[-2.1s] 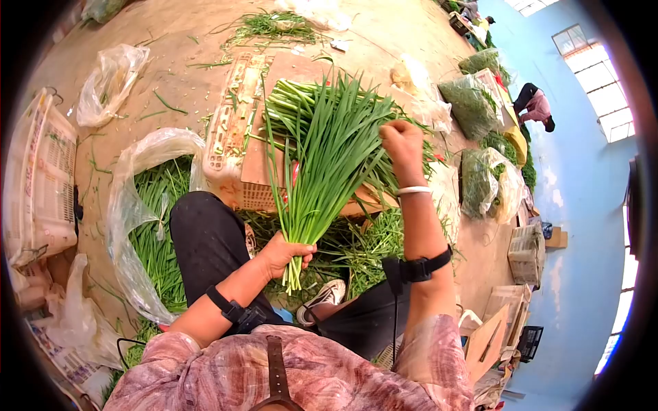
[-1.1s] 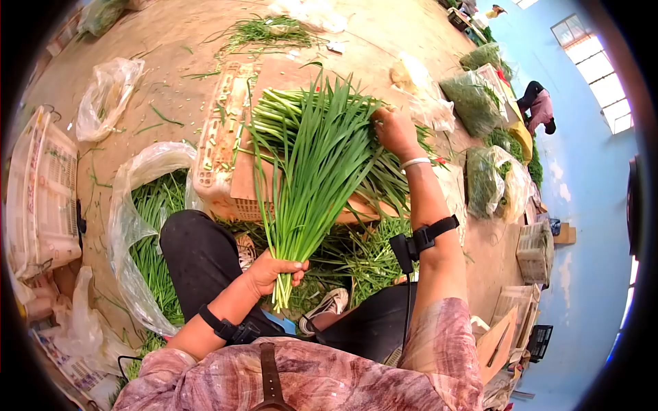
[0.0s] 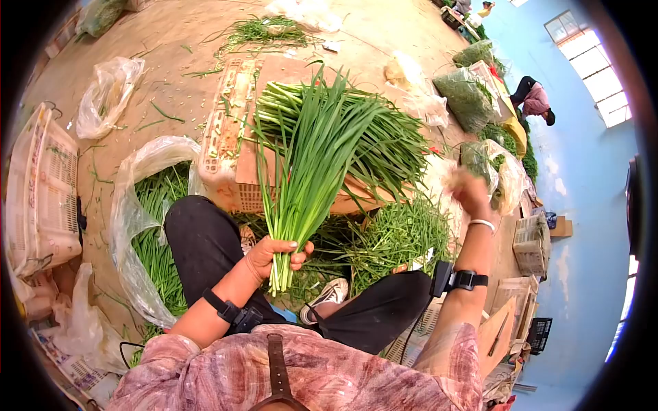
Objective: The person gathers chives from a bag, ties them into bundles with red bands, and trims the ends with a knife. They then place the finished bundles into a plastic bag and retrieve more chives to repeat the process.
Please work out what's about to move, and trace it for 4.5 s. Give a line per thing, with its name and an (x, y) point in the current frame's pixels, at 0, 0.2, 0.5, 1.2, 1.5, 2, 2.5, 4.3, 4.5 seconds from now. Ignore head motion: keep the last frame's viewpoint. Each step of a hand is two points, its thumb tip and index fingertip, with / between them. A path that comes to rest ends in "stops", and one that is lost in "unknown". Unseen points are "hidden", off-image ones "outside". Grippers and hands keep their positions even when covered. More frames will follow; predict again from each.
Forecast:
small bunch of chives: (306, 175) (309, 181) (318, 169) (355, 171) (359, 174) (354, 181) (331, 177) (320, 177) (335, 147)
left hand: (294, 243)/(310, 230) (297, 246)/(314, 232) (321, 224)/(325, 203) (335, 230)/(317, 174) (350, 226)/(321, 172) (350, 198)/(366, 191) (335, 183)/(359, 174) (325, 167)/(345, 156) (357, 178)/(362, 153)
right hand: (449, 178)/(451, 178) (420, 203)/(425, 201) (334, 216)/(334, 180) (350, 189)/(316, 175) (338, 191)/(325, 179) (350, 228)/(327, 211) (355, 225)/(350, 221) (458, 267)/(477, 259) (383, 245)/(410, 198)

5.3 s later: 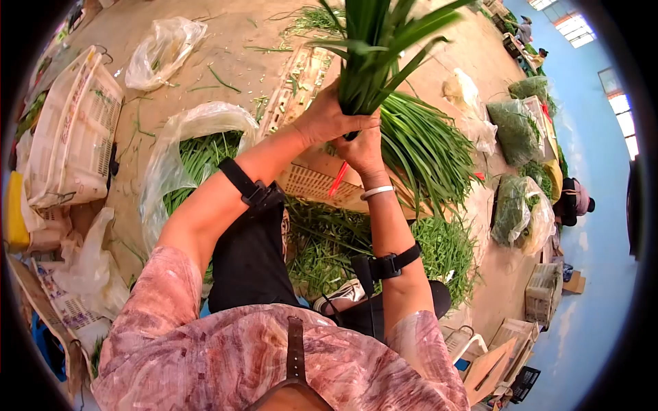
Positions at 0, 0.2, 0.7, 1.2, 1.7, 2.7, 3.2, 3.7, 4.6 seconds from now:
small bunch of chives: (368, 67) (445, 85) (478, 206) (485, 225) (472, 257) (349, 301) (375, 278) (373, 278) (380, 275)
left hand: (376, 120)/(373, 84) (425, 132)/(412, 74) (391, 219)/(425, 155) (410, 256)/(432, 187) (406, 252)/(410, 240) (327, 294)/(327, 292) (348, 294)/(346, 296) (349, 295)/(345, 302) (359, 303)/(358, 305)
right hand: (333, 127)/(371, 87) (363, 114)/(390, 95) (443, 195)/(463, 170) (449, 216)/(472, 193) (461, 273)/(461, 246) (335, 229)/(334, 228) (414, 290)/(408, 284) (378, 296)/(372, 291) (375, 304)/(377, 295)

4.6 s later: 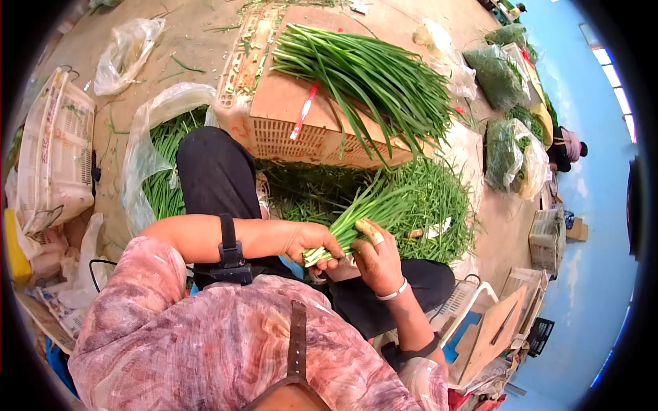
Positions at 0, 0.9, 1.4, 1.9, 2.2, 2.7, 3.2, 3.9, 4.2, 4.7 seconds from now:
small bunch of chives: (360, 218) (339, 239) (375, 97) (325, 28) (326, 37) (368, 41) hidden hidden hidden hidden
large bundle of chives: (365, 77) (365, 77) (365, 77) (365, 77) (365, 77) (365, 77) (365, 77) (365, 77) (354, 53) (356, 54)
left hand: (342, 252)/(341, 255) (294, 265)/(289, 265) (274, 57)/(308, 92) (322, 55)/(334, 36) (321, 56)/(330, 37) (317, 45)/(337, 16) (320, 46)/(328, 27) (321, 46)/(332, 25) (319, 51)/(335, 22) (315, 69)/(332, 32)
right hand: (359, 251)/(358, 239) (311, 260)/(305, 204) (400, 110)/(393, 83) (332, 32)/(330, 19) (331, 43)/(330, 31) (327, 48)/(321, 34) (318, 21)/(313, 24) (344, 34)/(346, 37) (337, 36)/(336, 42) (339, 32)/(343, 38)

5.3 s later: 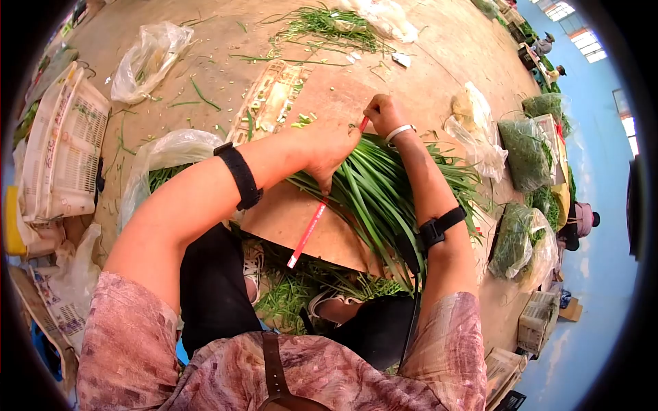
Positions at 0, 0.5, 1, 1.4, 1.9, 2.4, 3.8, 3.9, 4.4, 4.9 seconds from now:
small bunch of chives: hidden hidden hidden hidden hidden hidden (358, 152) (356, 154) (327, 158) (341, 147)
large bundle of chives: (372, 177) (371, 182) (372, 189) (375, 195) (350, 184) stops
left hand: (322, 184)/(350, 133) (331, 181)/(352, 132) (331, 182)/(363, 141) (324, 189)/(360, 141) (396, 133)/(391, 126) (392, 106)/(366, 128) (360, 133)/(357, 139) (357, 131)/(357, 137) (352, 128)/(359, 129) (299, 152)/(325, 120)
right hand: (364, 108)/(369, 108) (365, 129)/(369, 127) (330, 259)/(329, 236) (340, 201)/(361, 162) (331, 199)/(360, 149) (314, 153)/(323, 117) (344, 150)/(353, 136) (342, 152)/(351, 138) (313, 160)/(320, 141) (321, 146)/(335, 135)

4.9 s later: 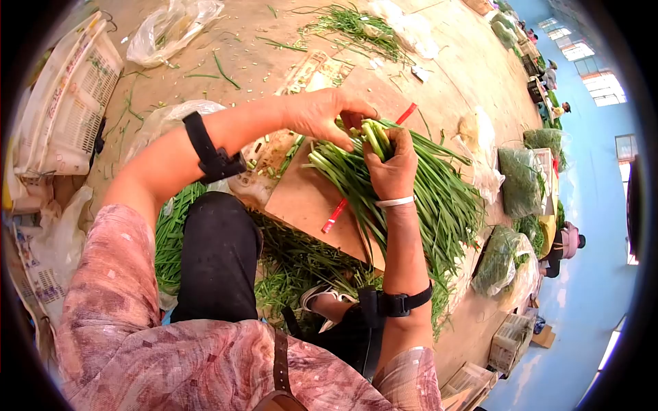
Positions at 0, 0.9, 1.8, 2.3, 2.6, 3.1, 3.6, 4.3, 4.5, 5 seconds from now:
small bunch of chives: (386, 146) (389, 148) (403, 153) (558, 241) (498, 45) (322, 98) (325, 105) stops
large bundle of chives: (396, 182) (396, 182) (406, 191) (399, 175) (399, 175) (399, 175) (399, 175) (390, 182) (388, 184) (399, 196)
left hand: (348, 143)/(375, 118) (346, 140)/(348, 114) (379, 136)/(377, 110) (385, 138)/(375, 114) (384, 140)/(374, 115) (384, 143)/(375, 117) (383, 140)/(377, 119) (372, 73)/(375, 66) (298, 49)/outside (357, 175)/(413, 141)
right hand: (367, 141)/(382, 133) (373, 138)/(388, 133) (390, 139)/(401, 134) (626, 191)/(629, 193) (414, 13)/outside (257, 147)/(250, 134) (353, 101)/(364, 90) (398, 136)/(398, 133) (398, 135)/(395, 133) (397, 134)/(392, 130)

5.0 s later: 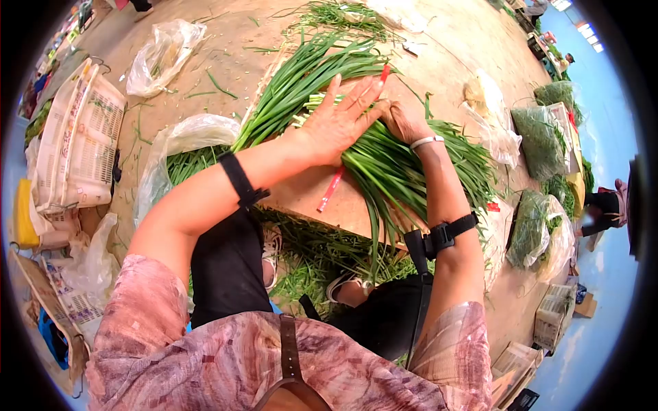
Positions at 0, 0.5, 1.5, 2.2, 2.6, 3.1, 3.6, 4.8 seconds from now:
large bundle of chives: (386, 159) (384, 145) (383, 150) (392, 153) (385, 170) (376, 172) (390, 177) (415, 188)
red band: (331, 189) (331, 189) (333, 185) (343, 176) (357, 183) (360, 164) (359, 164) hidden
left hand: (342, 149)/(387, 101) (355, 151)/(388, 91) (346, 148)/(376, 97) (346, 145)/(374, 117) (339, 170)/(362, 141) (335, 174)/(367, 134) (351, 171)/(369, 150) (362, 131)/(362, 135)
right hand: (377, 101)/(375, 100) (385, 113)/(380, 103) (375, 117)/(376, 115) (332, 207)/(335, 202) (374, 176)/(377, 180) (371, 134)/(377, 137) (369, 137)/(374, 142) (369, 141)/(364, 148)

